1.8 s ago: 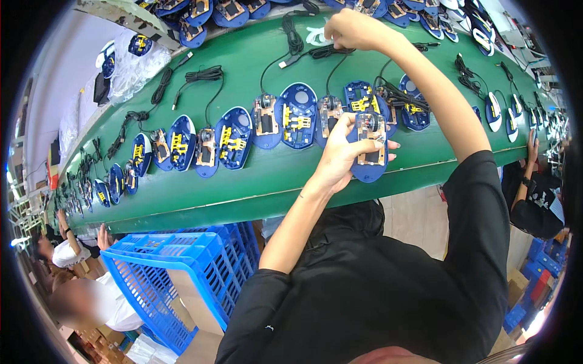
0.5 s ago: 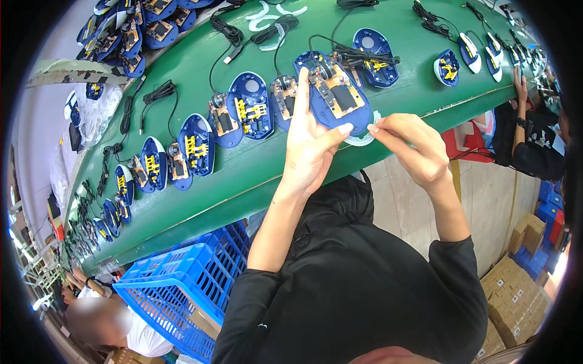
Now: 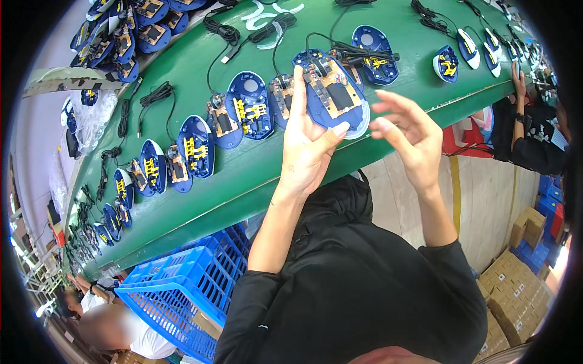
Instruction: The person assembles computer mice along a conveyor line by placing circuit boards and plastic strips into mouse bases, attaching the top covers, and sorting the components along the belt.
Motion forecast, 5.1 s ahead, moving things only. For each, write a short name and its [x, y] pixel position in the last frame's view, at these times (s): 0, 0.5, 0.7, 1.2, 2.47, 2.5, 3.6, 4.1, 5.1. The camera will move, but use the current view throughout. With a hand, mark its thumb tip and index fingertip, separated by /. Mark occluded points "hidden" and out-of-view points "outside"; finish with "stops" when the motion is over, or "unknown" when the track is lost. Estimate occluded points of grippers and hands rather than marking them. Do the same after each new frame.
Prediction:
blue mouse base with circuit board: [332, 94] [331, 88] [330, 86] [343, 81] [332, 125] [330, 125] [317, 122] [388, 121] hidden
clear curved plastic strip: [363, 126] [352, 127] [350, 123] [361, 120] [339, 166] [338, 167] hidden hidden hidden
white and blue mouse top cover: [445, 64] [445, 64] [445, 64] [445, 64] [417, 80] [418, 80] [336, 96] [359, 106] [459, 64]
blue mouse base with circuit board: [349, 67] [349, 67] [349, 67] [349, 67] [349, 67] [349, 67] [349, 67] [349, 67] [385, 70]
left hand: [356, 129]/[303, 69] [343, 115]/[297, 67] [344, 115]/[300, 67] [353, 113]/[308, 64] [298, 98]/[334, 81] [296, 99]/[334, 83] [313, 92]/[329, 71] [386, 96]/[387, 73] [384, 72]/[383, 46]
right hand: [376, 126]/[375, 106] [359, 109]/[360, 101] [356, 107]/[358, 100] [371, 102]/[367, 100] [411, 86]/[432, 64] [410, 85]/[425, 63] [341, 131]/[364, 84] [392, 140]/[422, 103] [460, 64]/[477, 62]

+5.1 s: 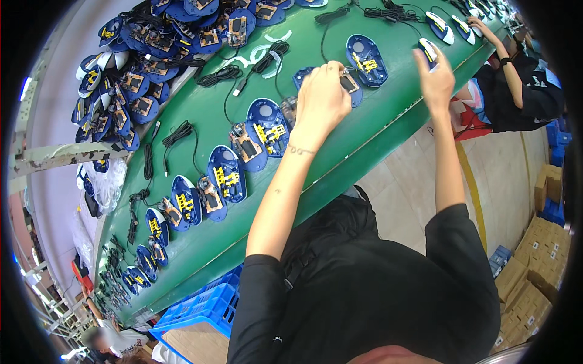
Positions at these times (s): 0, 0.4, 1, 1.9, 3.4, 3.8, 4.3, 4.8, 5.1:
white and blue mouse top cover: [428, 53] [442, 60] stops
blue mouse base with circuit board: [349, 86] [361, 90] [345, 115] [309, 159] [283, 153] [281, 149] [283, 158] [281, 173] [274, 176]
clear curved plastic strip: hidden hidden hidden [258, 50] [264, 208] [263, 207] [261, 210] [254, 233] [242, 234]
white and blue mouse top cover: [366, 60] [392, 48] [393, 51] [393, 51] [393, 51] [393, 51] [393, 51] [398, 46] [398, 83]
left hand: [345, 89]/[339, 68] [372, 80]/[338, 59] [341, 112]/[342, 88] [266, 169]/[261, 151] [253, 208]/[219, 166] [252, 208]/[219, 168] [230, 191]/[232, 155] [210, 186]/[239, 168] [204, 194]/[230, 175]
right hand: [411, 56]/[428, 46] [394, 62]/[403, 43] [366, 105]/[365, 93] [259, 43]/[278, 34] [267, 192]/[271, 195] [262, 196]/[265, 193] [266, 197]/[269, 196] [364, 69]/[396, 46] [362, 103]/[346, 60]

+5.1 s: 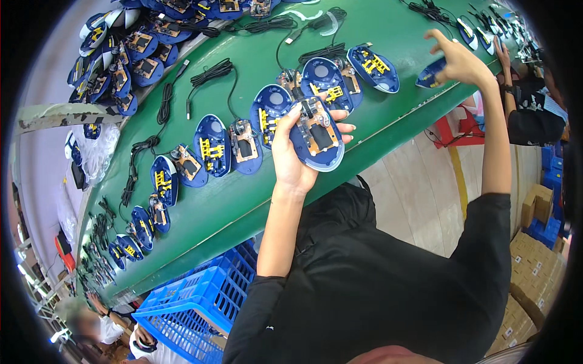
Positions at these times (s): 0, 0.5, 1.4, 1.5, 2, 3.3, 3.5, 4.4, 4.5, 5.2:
blue mouse base with circuit board: [315, 134] [308, 139] [294, 160] [298, 158] [399, 131] hidden hidden hidden hidden hidden
white and blue mouse top cover: [432, 73] [405, 46] [313, 122] [318, 119] [382, 122] [456, 59] [509, 45] [500, 55] stops
blue mouse base with circuit board: [351, 83] [351, 83] [351, 83] [351, 83] [351, 83] [351, 83] [351, 83] [415, 69] [419, 70] [416, 60]
clear curved plastic strip: hidden hidden hidden hidden hidden hidden hidden outside outside [475, 83]
white and blue mouse top cover: [326, 86] [326, 86] [326, 86] [326, 86] [326, 86] [326, 86] [383, 95] [473, 70] stops
left hand: [290, 109]/[324, 96] [272, 119]/[309, 100] [292, 129]/[298, 109] [291, 126]/[301, 106] [387, 113]/[380, 91] [429, 119]/[424, 108] [414, 131]/[416, 103] [442, 59]/[421, 39] [445, 62]/[421, 37] [456, 47]/[445, 39]
right hand: [435, 70]/[425, 34] [392, 47]/[398, 29] [297, 159]/[309, 95] [304, 157]/[327, 94] [404, 145]/[419, 106] [494, 79]/[478, 65] unknown

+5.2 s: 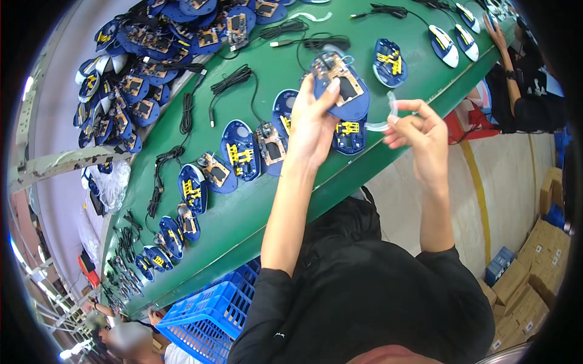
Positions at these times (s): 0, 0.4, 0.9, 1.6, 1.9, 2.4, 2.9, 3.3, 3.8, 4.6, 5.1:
blue mouse base with circuit board: [341, 86] [343, 101] [341, 116] [336, 131] [328, 147] [329, 148] [312, 141] [314, 152] [317, 146] [307, 141] [313, 148]
clear curved plastic strip: [389, 120] [378, 127] [370, 148] [344, 169] [337, 185] [336, 183] [326, 178] [322, 191] [327, 182] [317, 179] [322, 185]
white and blue mouse top cover: [389, 63] [389, 63] [389, 63] [389, 63] [389, 63] [389, 63] [389, 63] [407, 69] [395, 87] [395, 87] [407, 78]
left hand: [337, 81]/[332, 68] [365, 120]/[312, 78] [364, 148]/[308, 88] [308, 130]/[328, 108] [298, 118]/[331, 107] [309, 118]/[332, 109] [320, 126]/[293, 95] [310, 139]/[297, 101] [292, 127]/[303, 100] [313, 131]/[294, 100] [309, 132]/[299, 104]
right hand: [392, 116]/[392, 103] [380, 125]/[386, 110] [374, 126]/[371, 119] [356, 156]/[358, 153] [362, 136]/[363, 126] [347, 138]/[350, 136] [374, 66]/[382, 41] [423, 62]/[419, 53] [332, 141]/[338, 130] [327, 163]/[319, 144] [402, 83]/[409, 58]

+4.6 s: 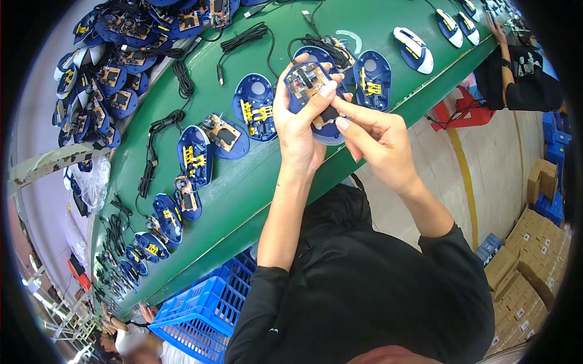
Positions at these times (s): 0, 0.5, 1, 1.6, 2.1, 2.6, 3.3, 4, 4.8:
blue mouse base with circuit board: [317, 102] [322, 111] [310, 112] [307, 132] [313, 129] hidden hidden hidden hidden
white and blue mouse top cover: [413, 49] [413, 50] [320, 102] [304, 116] [314, 116] [326, 85] [424, 36] [419, 32] [434, 38]
white and blue mouse top cover: [312, 56] [312, 56] [312, 56] [312, 56] [312, 56] [316, 71] [321, 87] [322, 91] [342, 114]
left hand: [330, 85]/[305, 57] [324, 87]/[309, 62] [270, 89]/[312, 68] [299, 100]/[307, 76] [307, 95]/[308, 83] [296, 81]/[310, 68] [330, 121]/[331, 105] [326, 130]/[331, 110] [348, 146]/[348, 123]
right hand: [343, 123]/[333, 103] [407, 56]/[414, 34] [317, 119]/[318, 71] [322, 129]/[334, 72] [321, 136]/[337, 96] [343, 93]/[346, 70] [434, 31]/[436, 34] [410, 41]/[435, 31] outside

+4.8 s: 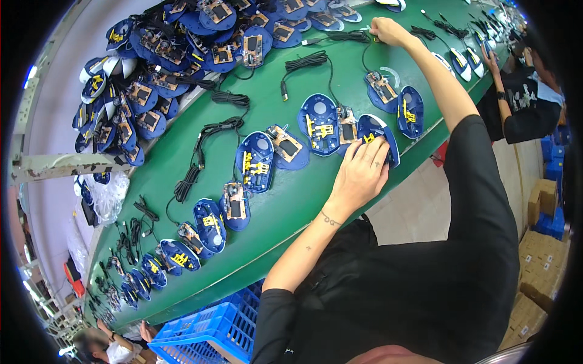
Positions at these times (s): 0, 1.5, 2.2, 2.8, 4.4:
white and blue mouse top cover: [377, 138] [383, 147] [385, 144] [396, 147] [219, 233]
clear curved plastic strip: [394, 73] [389, 70] [371, 66] [389, 51] hidden
left hand: [383, 166]/[385, 145] [394, 176]/[389, 154] [389, 173]/[389, 152] [395, 174]/[398, 150] [243, 189]/[224, 196]
right hand: [367, 31]/[371, 27] [398, 64]/[406, 63] [385, 56]/[393, 56] [400, 42]/[405, 39] [425, 100]/[428, 82]

